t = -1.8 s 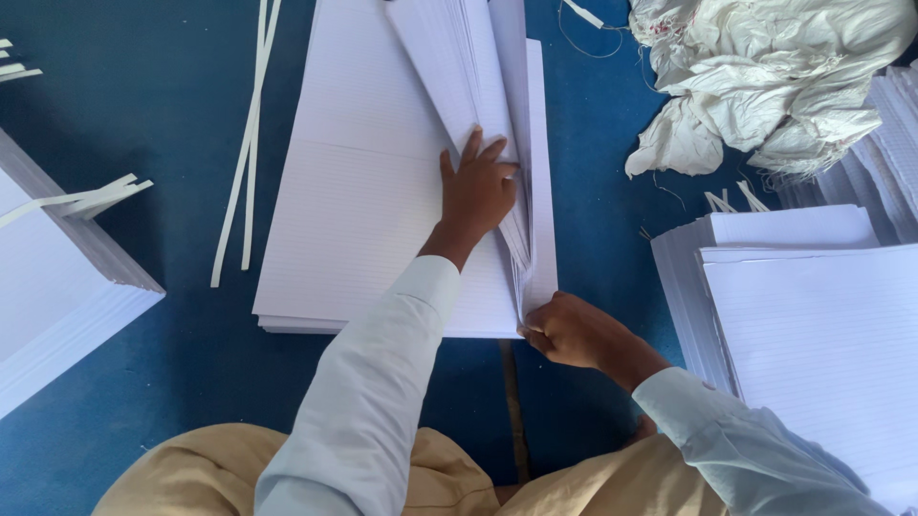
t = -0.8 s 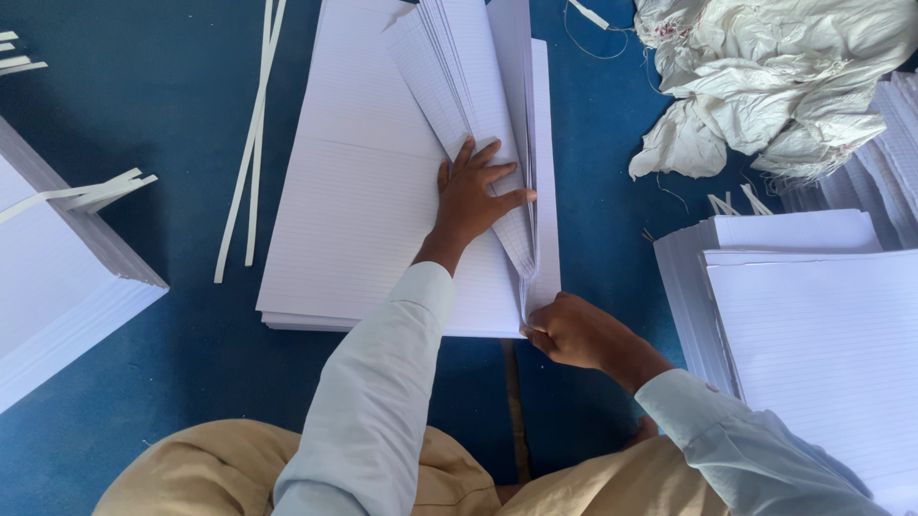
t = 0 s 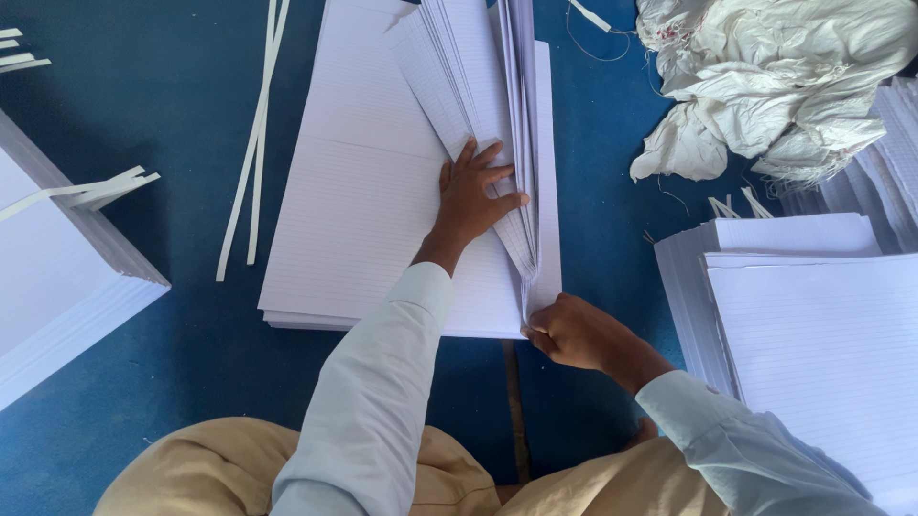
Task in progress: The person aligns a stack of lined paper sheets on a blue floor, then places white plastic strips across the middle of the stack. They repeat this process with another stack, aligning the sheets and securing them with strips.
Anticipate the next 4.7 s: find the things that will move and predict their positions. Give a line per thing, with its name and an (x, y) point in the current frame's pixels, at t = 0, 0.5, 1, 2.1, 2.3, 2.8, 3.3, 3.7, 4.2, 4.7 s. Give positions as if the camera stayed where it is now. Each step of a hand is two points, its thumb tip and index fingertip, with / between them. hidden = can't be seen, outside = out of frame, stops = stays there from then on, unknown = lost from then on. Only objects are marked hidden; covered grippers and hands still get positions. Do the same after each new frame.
left hand: (530, 203)/(515, 176) (525, 205)/(512, 175) (518, 204)/(512, 138) (537, 205)/(520, 174) (536, 205)/(519, 175) (523, 206)/(515, 145) (540, 201)/(521, 178) (535, 202)/(523, 177) (519, 203)/(512, 147) (529, 202)/(519, 175)

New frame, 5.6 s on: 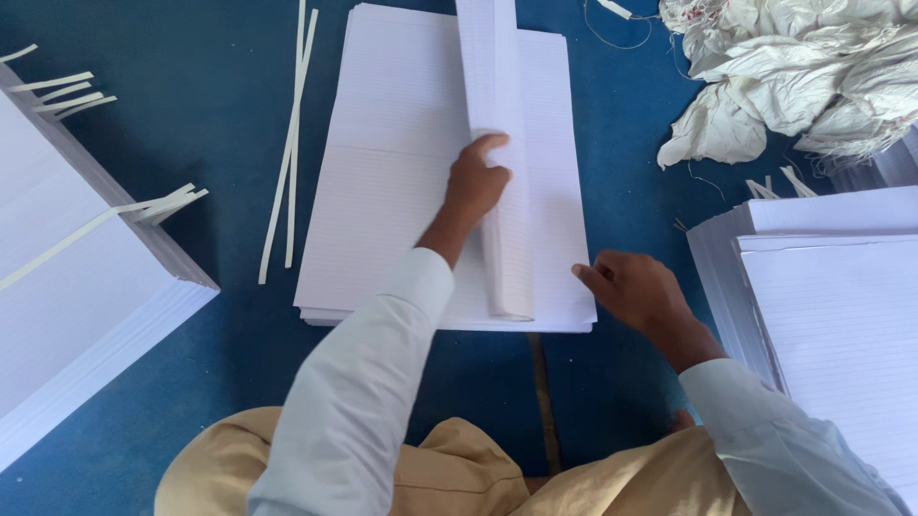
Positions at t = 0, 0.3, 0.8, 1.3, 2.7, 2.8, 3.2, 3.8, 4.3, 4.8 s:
bunch of lined paper sheets: (498, 135) (465, 142) (429, 139) (426, 139) (427, 139) (422, 136) (410, 141) stops
left hand: (504, 173)/(502, 138) (457, 161)/(423, 104) (405, 159)/(361, 113) (506, 174)/(512, 135) (528, 181)/(518, 143) (513, 190)/(504, 142) (469, 201)/(446, 125) (478, 179)/(450, 137) (458, 164)/(431, 148) (570, 195)/(579, 193)
right hand: (577, 271)/(604, 290) (522, 317)/(542, 267) (454, 314)/(452, 256) (462, 315)/(441, 273) (591, 292)/(603, 306) (592, 292)/(603, 307) (587, 296)/(599, 307) (582, 295)/(612, 265) (428, 271)/(472, 257) (444, 279)/(465, 263)

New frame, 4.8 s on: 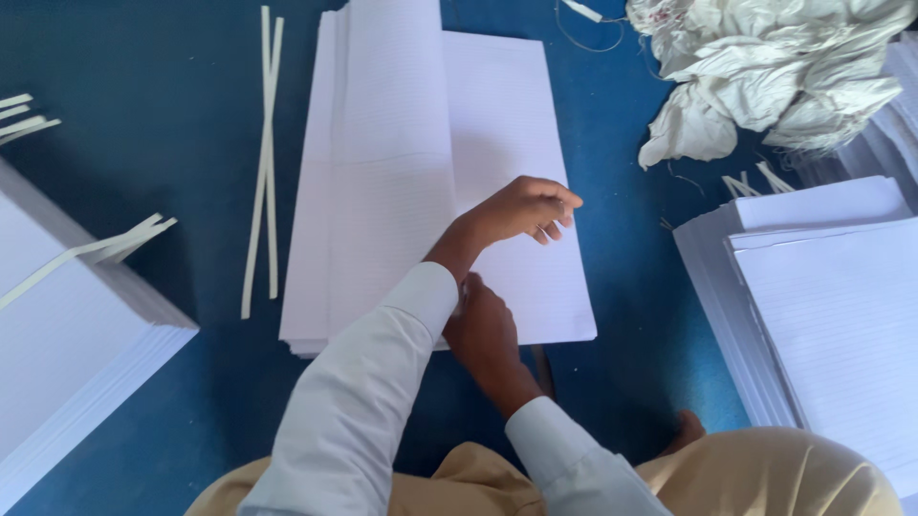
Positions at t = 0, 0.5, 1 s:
left hand: (568, 209)/(573, 206) (539, 183)/(546, 181) (536, 187)/(544, 186)
right hand: (442, 302)/(462, 284) (488, 304)/(504, 282) (578, 301)/(590, 304)

